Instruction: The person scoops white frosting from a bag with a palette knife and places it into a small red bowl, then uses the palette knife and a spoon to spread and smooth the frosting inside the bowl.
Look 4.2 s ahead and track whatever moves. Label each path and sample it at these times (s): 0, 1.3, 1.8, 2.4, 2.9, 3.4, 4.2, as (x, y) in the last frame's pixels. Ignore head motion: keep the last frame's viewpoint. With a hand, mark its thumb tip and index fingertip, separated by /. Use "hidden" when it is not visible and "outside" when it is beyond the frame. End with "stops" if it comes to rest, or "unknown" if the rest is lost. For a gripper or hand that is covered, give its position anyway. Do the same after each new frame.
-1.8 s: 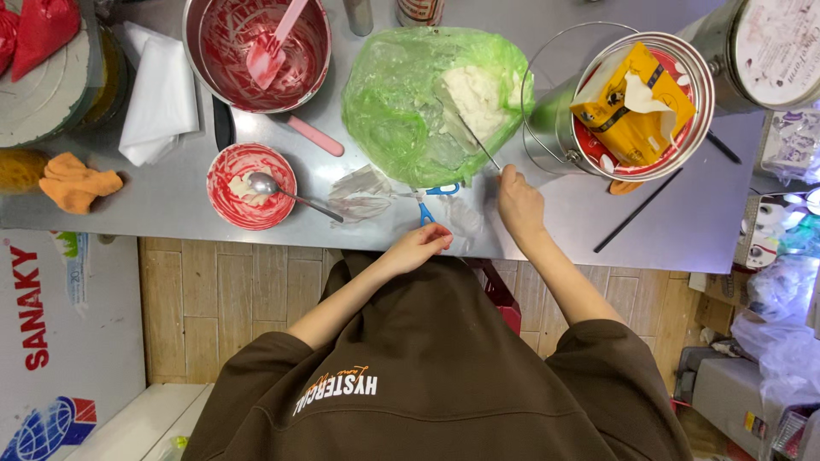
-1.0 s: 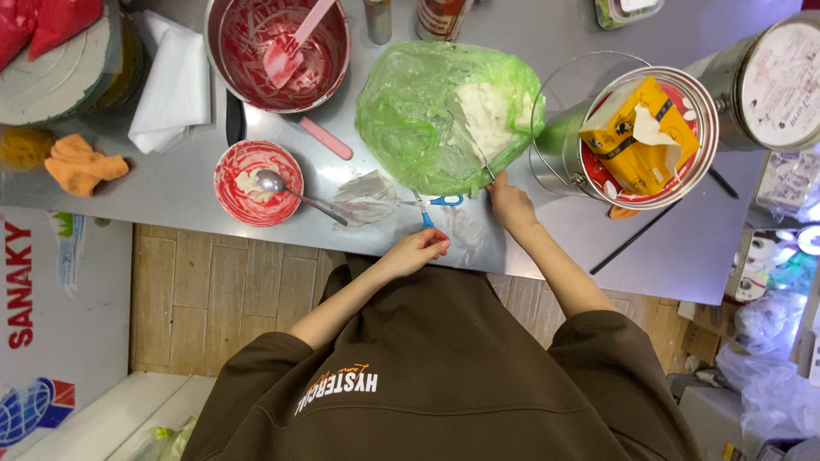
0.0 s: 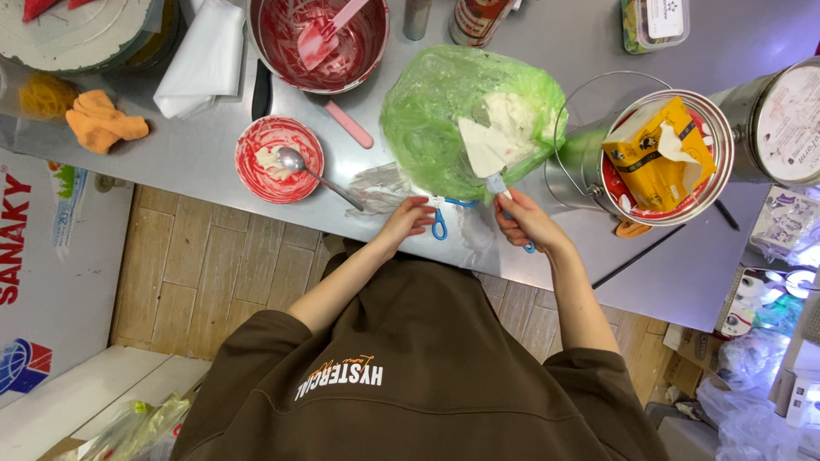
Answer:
palette knife with blue handle: (495, 182) (456, 160) (439, 161) stops
metal spoon: (320, 178) (320, 178) (320, 178) (267, 169) (276, 158) (286, 153) (252, 157)
left hand: (422, 211)/(427, 201) (287, 227)/(300, 218) (292, 229)/(304, 223) (284, 232)/(295, 223) (284, 233)/(294, 224) (285, 230)/(294, 219) (215, 170)/(269, 168)
right hand: (500, 196)/(499, 210) (460, 187)/(470, 181) (385, 196)/(392, 172) (283, 181)/(272, 171) (286, 179)/(274, 167) (290, 179)/(285, 164) (237, 192)/(255, 193)

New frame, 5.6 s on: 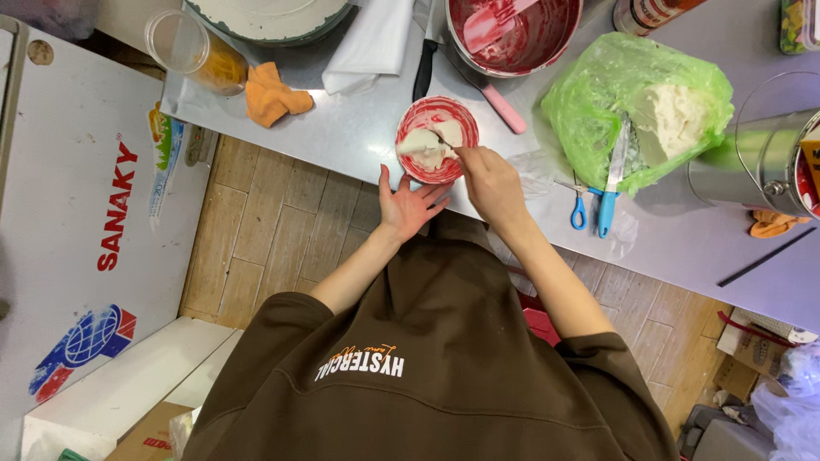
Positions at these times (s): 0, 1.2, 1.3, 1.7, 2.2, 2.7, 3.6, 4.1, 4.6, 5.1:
palette knife with blue handle: (615, 174) (615, 174) (615, 174) (615, 174) (637, 195) (756, 181) (718, 164) (705, 162) (694, 132) (692, 125)
metal spoon: (455, 150) (481, 136) (482, 135) (472, 165) stops
left hand: (381, 165)/(418, 160) (382, 164)/(419, 161) (381, 164)/(420, 161) (365, 168)/(403, 159) (436, 210)/(449, 218) (544, 219)/(549, 225) (549, 221)/(553, 225) (550, 220)/(554, 224) (653, 283)/(649, 273) (646, 242)/(654, 233)
right hand: (460, 159)/(459, 148) (497, 154)/(494, 141) (496, 150)/(492, 138) (520, 169)/(542, 133) (615, 228)/(638, 218) (748, 210)/(757, 212) (715, 189)/(726, 194) (703, 178)/(716, 184) (714, 161)/(694, 158) (709, 132)/(706, 127)

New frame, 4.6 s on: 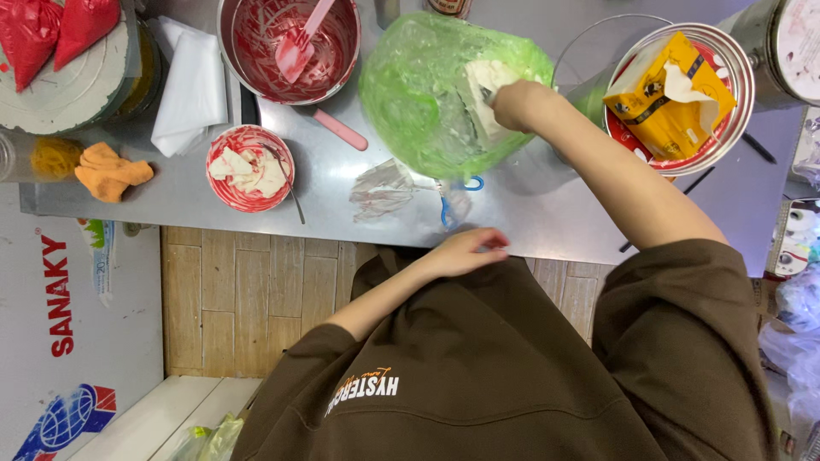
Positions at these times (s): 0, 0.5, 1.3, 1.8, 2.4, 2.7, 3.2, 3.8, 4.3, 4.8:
palette knife with blue handle: (488, 96) (483, 90) (521, 92) (397, 188) (278, 189) (260, 172) (249, 189) (311, 157) (502, 144) (507, 152)
small red bowl: (250, 169) (250, 169) (250, 169) (250, 169) (260, 179) (257, 176) (257, 177) (268, 170) stops
blue-handled scissors: (446, 192) (446, 192) (426, 199) (397, 195) stops
left hand: (497, 252)/(499, 242) (507, 210)/(513, 198) (455, 228)/(455, 210) (399, 266)/(398, 260) (231, 228)/(258, 212) (214, 218)/(250, 203) (207, 215)/(247, 202) (204, 211)/(250, 197) (218, 216)/(262, 206) (255, 219)/(292, 208)
right hand: (519, 118)/(508, 119) (504, 92)/(506, 87) (548, 99)/(563, 113) (441, 197)/(425, 208) (312, 196)/(309, 186) (302, 194)/(285, 171) (283, 211)/(280, 191) (345, 186)/(350, 173) (509, 166)/(523, 172) (510, 181)/(523, 182)

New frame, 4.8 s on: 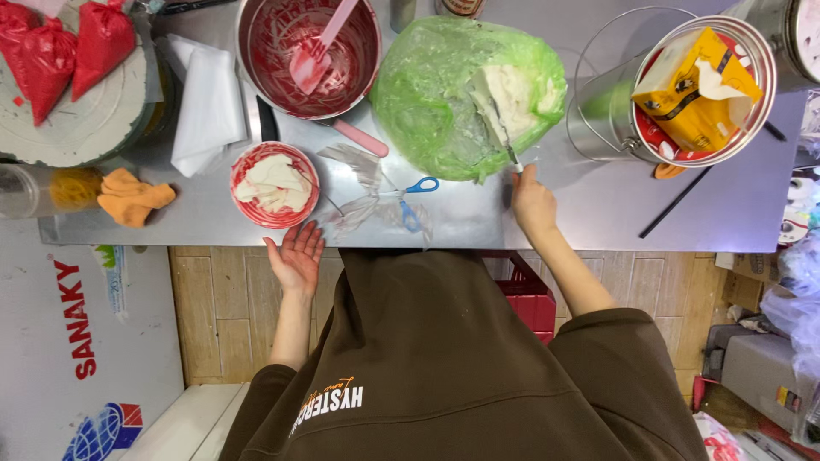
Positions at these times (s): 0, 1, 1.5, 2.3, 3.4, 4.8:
palette knife with blue handle: (509, 147) (498, 152) (501, 144) (487, 159) (512, 157) (510, 148)
left hand: (262, 239)/(298, 224) (281, 259)/(312, 237) (279, 261)/(310, 239) (283, 268)/(313, 247) (295, 261)/(325, 242) (296, 257)/(326, 238)
right hand: (514, 176)/(527, 175) (503, 174)/(510, 177) (511, 182)/(518, 161) (499, 196)/(502, 176) (529, 182)/(537, 184) (522, 178)/(533, 176)

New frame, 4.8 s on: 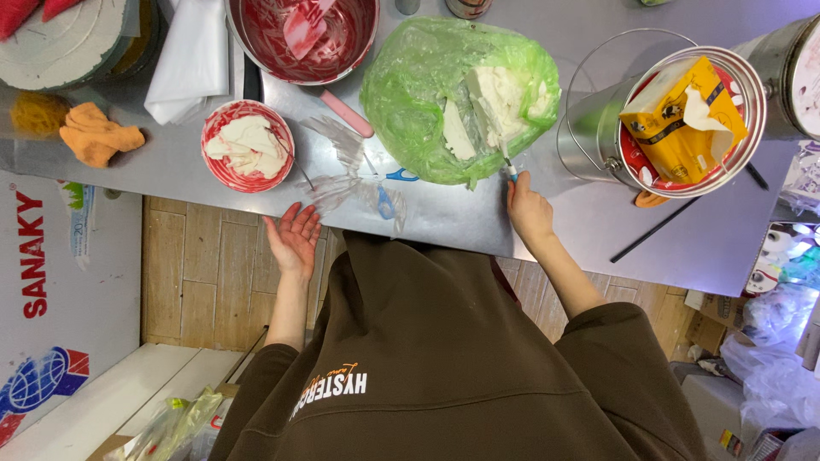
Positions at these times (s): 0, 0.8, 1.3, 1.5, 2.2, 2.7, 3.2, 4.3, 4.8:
palette knife with blue handle: (504, 151) (502, 154) (491, 153) (495, 154) (286, 179) (225, 180) (223, 165) (422, 140) (376, 160)
small red bowl: (247, 146) (247, 146) (247, 146) (247, 146) (247, 146) (247, 146) (244, 149) (225, 159) (225, 159)
right hand: (510, 185)/(522, 185) (505, 184)/(519, 181) (507, 181)/(515, 174) (503, 178)/(513, 174) (361, 172)/(362, 149) (310, 172)/(313, 155) (342, 166)/(328, 181) (463, 168)/(466, 163) (331, 145)/(330, 121)

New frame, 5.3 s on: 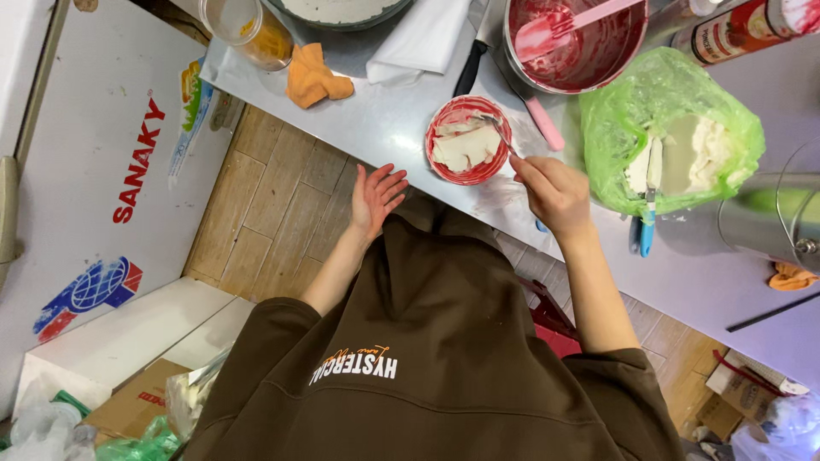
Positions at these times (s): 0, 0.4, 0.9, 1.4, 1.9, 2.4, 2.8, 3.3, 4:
metal spoon: (506, 142) (491, 163) (485, 160) (472, 150) (492, 145) (497, 153) (515, 155) (511, 168) (502, 152)
right hand: (520, 170)/(514, 158) (508, 191)/(501, 179) (500, 187)/(497, 176) (487, 166)/(481, 156) (506, 173)/(497, 160) (517, 187)/(516, 172) (555, 184)/(542, 176) (543, 198)/(537, 189) (514, 179)/(510, 169)

